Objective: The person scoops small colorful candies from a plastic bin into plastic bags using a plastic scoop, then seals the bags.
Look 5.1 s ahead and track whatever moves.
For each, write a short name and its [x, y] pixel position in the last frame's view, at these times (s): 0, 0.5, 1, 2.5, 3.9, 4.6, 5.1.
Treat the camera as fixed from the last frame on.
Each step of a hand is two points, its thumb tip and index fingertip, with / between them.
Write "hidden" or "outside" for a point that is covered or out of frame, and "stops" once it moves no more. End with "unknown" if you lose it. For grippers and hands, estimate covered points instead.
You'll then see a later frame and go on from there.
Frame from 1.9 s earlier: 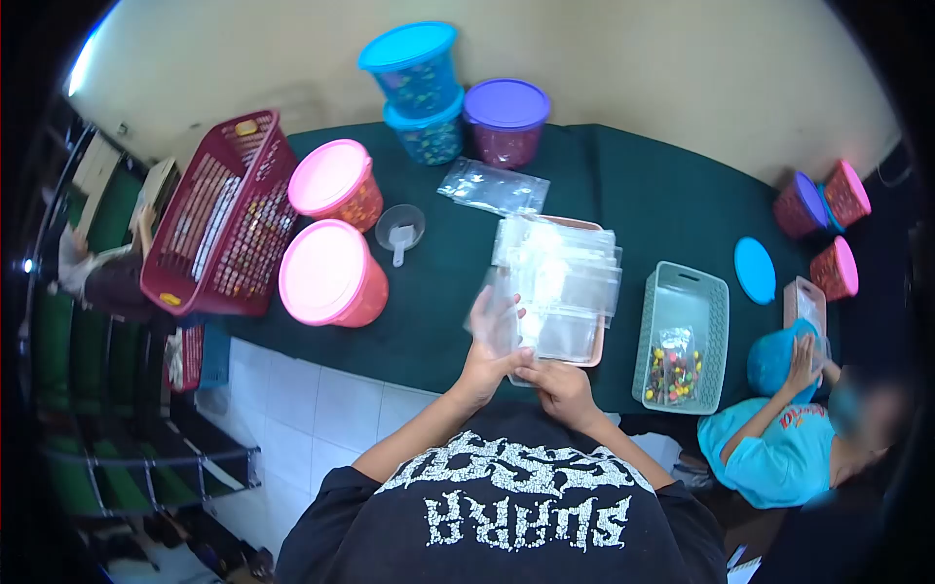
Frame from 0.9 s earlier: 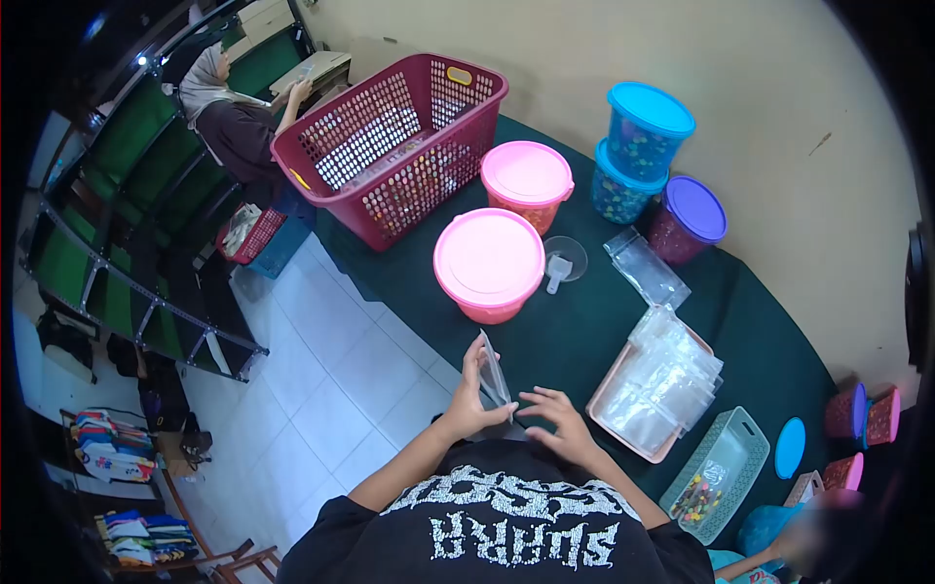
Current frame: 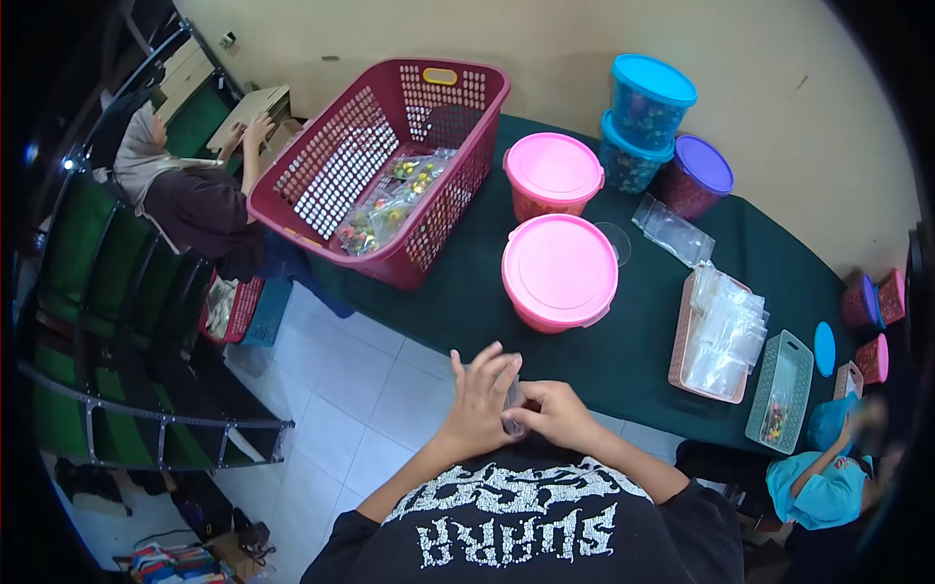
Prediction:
clear zip bag: [511, 404] [503, 361] [494, 300] [468, 271] [519, 283] [513, 281] [510, 287]
round pink lid: [560, 267] [560, 267] [561, 269] [555, 165] stops
pink candy bucket: [558, 291] [558, 291] [558, 291] [558, 291] [573, 293] [576, 276] [559, 267]
translucent plastic scoop: [609, 258] [609, 258] [609, 258] [609, 254] [578, 291] [569, 292] [596, 289]
left hand: [526, 421]/[521, 361] [524, 374]/[522, 342] [527, 313]/[481, 257] [478, 293]/[481, 247] [535, 297]/[530, 260] [534, 290]/[521, 253] [520, 302]/[513, 250]
right hand: [506, 416]/[520, 414] [528, 356]/[538, 357] [562, 331]/[565, 317] [615, 270]/[627, 287] [593, 324]/[595, 321] [601, 316]/[591, 319] [643, 286]/[630, 294]

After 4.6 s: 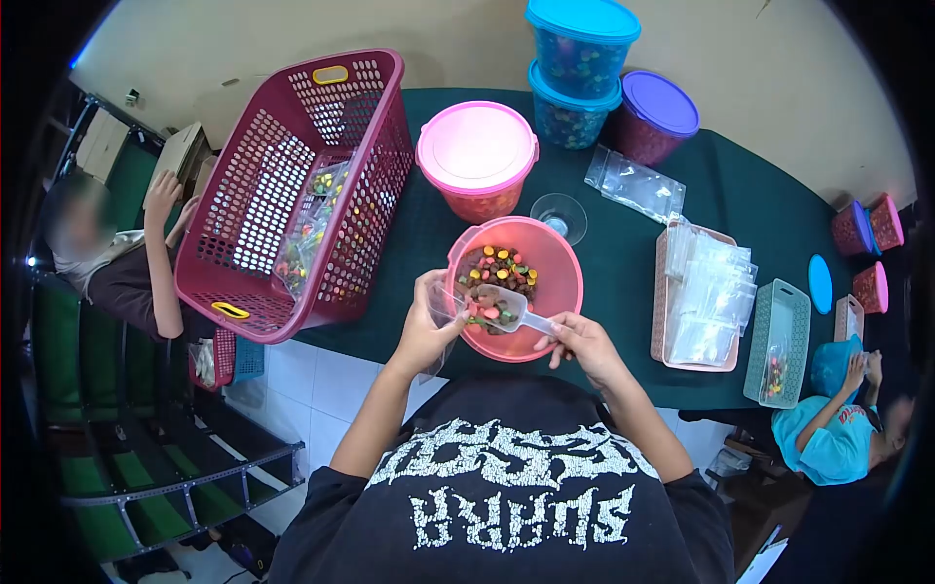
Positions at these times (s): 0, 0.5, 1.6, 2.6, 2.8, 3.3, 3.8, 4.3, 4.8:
clear zip bag: [443, 310] [438, 322] [481, 351] [421, 308] [422, 308] [452, 320] [444, 353] [424, 342] [438, 331]
pink candy bucket: [514, 289] [495, 296] stops
translucent plastic scoop: [508, 311] [539, 308] [493, 344] [492, 330] [503, 317] [518, 279] [466, 321] [574, 230] [566, 232]
left hand: [469, 314]/[446, 273] [455, 332]/[431, 279] [489, 386]/[534, 335] [442, 317]/[431, 290] [443, 319]/[432, 290] [468, 340]/[450, 284] [459, 378]/[486, 327] [436, 363]/[461, 314] [452, 344]/[460, 305]
right hand: [553, 328]/[543, 331] [598, 288]/[583, 298] [510, 361]/[487, 349] [502, 323]/[500, 319] [520, 286]/[520, 286] [571, 235]/[571, 239] [518, 320]/[510, 300] [641, 216]/[646, 211] [586, 246]/[591, 244]

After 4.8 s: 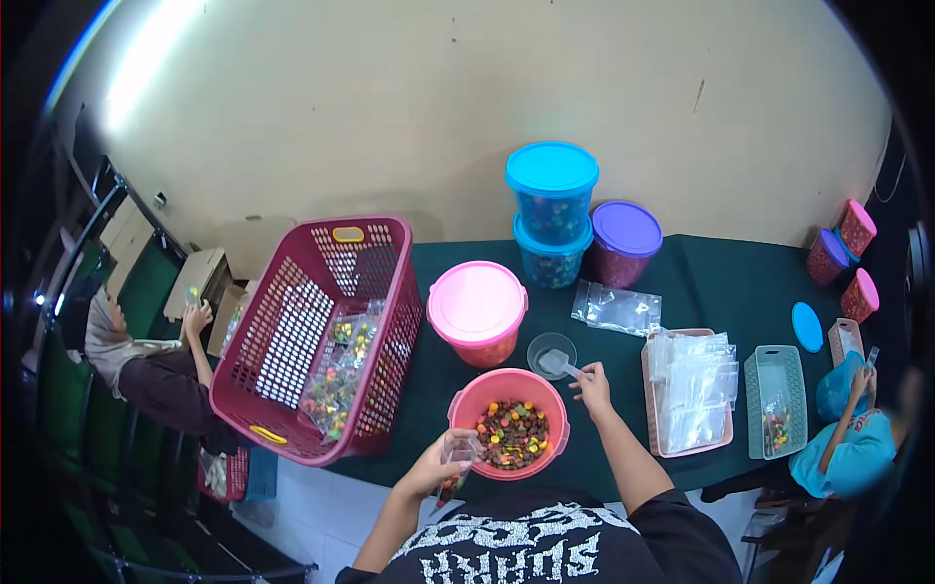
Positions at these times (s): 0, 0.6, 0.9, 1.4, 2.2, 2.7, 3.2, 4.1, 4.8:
clear zip bag: [459, 457] [416, 452] [401, 462] [409, 451] [420, 446] [492, 468] [542, 483] [544, 482] [550, 472]
round pink lid: [478, 301] [479, 302] [481, 299] [496, 400] [513, 421] stops
left hand: [471, 466]/[475, 436] [429, 464]/[431, 430] [413, 472]/[418, 440] [416, 468]/[428, 439] [427, 463]/[428, 432] [492, 501]/[510, 458] [544, 488]/[539, 483] [540, 485]/[530, 480] [540, 472]/[530, 470]
right hand: [578, 373]/[582, 371] [491, 347]/[487, 330] [491, 344]/[486, 333] [512, 455]/[508, 450] [507, 482]/[514, 473] [495, 486]/[505, 453] [551, 486]/[551, 476] [546, 484]/[548, 478] [565, 464]/[566, 461]

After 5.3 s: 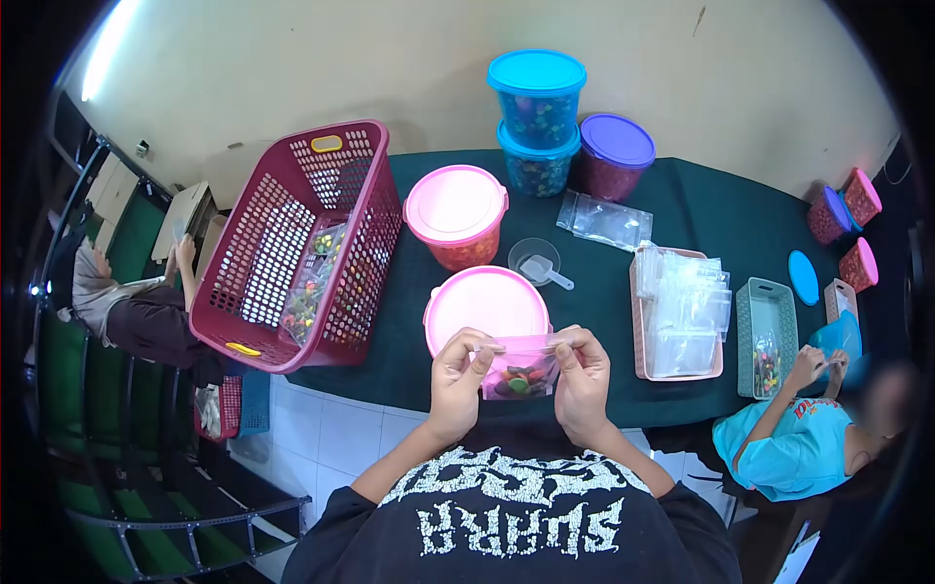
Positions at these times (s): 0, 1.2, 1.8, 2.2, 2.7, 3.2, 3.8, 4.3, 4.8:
clear zip bag: [519, 366] [517, 373] [496, 358] [588, 303] [460, 335] [328, 291] [307, 284] [312, 304] [312, 304]
left hand: [490, 351]/[498, 356] [507, 373]/[506, 372] [436, 329]/[463, 331] [456, 349]/[474, 333] [405, 366]/[409, 343] [238, 313]/[251, 290] [224, 286]/[236, 258] [214, 283]/[223, 259] [215, 304]/[221, 267]
right hand: [558, 348]/[554, 351] [522, 372]/[529, 368] [508, 395]/[519, 347] [574, 327]/[554, 323] [423, 370]/[427, 334] [254, 314]/[276, 274] [242, 268]/[266, 252] [270, 268]/[304, 228] [291, 290]/[311, 262]

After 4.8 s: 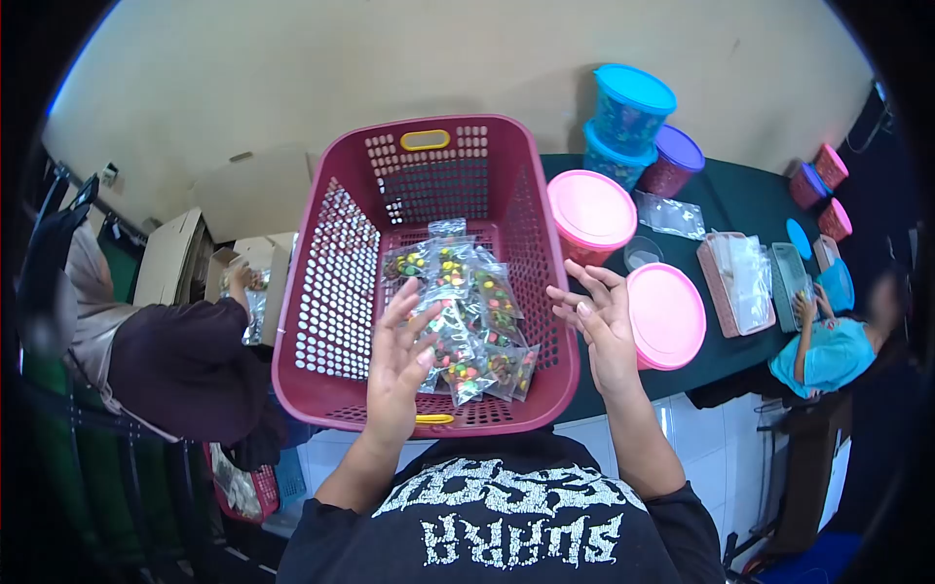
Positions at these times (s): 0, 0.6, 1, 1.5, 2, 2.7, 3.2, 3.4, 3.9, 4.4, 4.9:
clear zip bag: hidden hidden hidden hidden hidden [749, 308] [757, 303] [778, 303] [776, 319] [772, 335] [740, 363]
left hand: [430, 356]/[414, 292] [657, 383]/[662, 338] [731, 379]/[736, 353] [751, 341]/[754, 328] [746, 322]/[744, 316] [744, 324]/[732, 310] [742, 321]/[729, 310] [776, 316]/[754, 307] [799, 325]/[771, 288] [765, 345]/[779, 308] [741, 378]/[750, 325]
right hand: [581, 305]/[588, 268] [717, 353]/[718, 336] [754, 375]/[753, 369] [768, 360]/[766, 357] [774, 318]/[771, 318] [755, 312]/[764, 293] [778, 297]/[776, 291] [795, 301]/[792, 289] [777, 344]/[776, 334] [783, 337]/[773, 336] [738, 361]/[731, 363]

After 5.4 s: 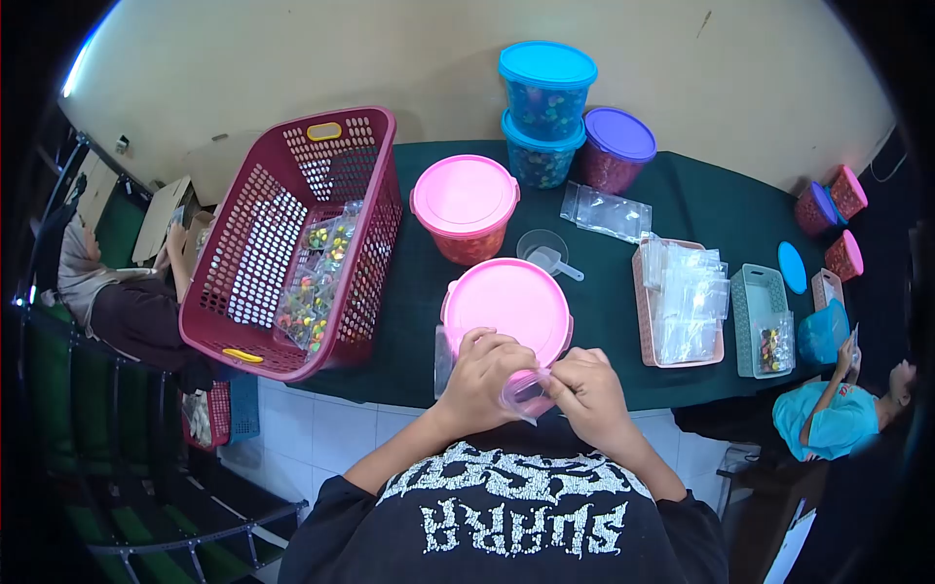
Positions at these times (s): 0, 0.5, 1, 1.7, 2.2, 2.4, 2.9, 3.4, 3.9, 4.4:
clear zip bag: [519, 393] [541, 400] [420, 343] [417, 334] [431, 331] [431, 326] [414, 326] [420, 331] [443, 351] [407, 349]
round pink lid: [505, 314] [505, 314] [503, 320] [469, 191] stops
pink candy bucket: [505, 330] [505, 330] [505, 330] [505, 330] [512, 329] [512, 330] [515, 338] [518, 340] [514, 340] [481, 325]
translucent plastic scoop: [551, 261] [551, 261] [551, 261] [550, 261] [549, 261] [555, 254] [547, 288] [537, 328] [489, 355] [493, 325]
left hand: [537, 397]/[537, 360] [568, 422]/[560, 360] [445, 350]/[417, 317] [432, 346]/[418, 319] [450, 340]/[436, 317] [452, 330]/[441, 313] [463, 348]/[461, 318] [471, 357]/[471, 325] [467, 355]/[457, 326] [428, 351]/[411, 330]
right hand: [539, 384]/[553, 398] [555, 375]/[566, 351] [520, 384]/[522, 376] [473, 231]/[474, 224] [561, 268]/[578, 264] [566, 263]/[576, 266] [521, 332]/[519, 323] [550, 353]/[551, 345] [506, 364]/[510, 365] [532, 320]/[526, 332]

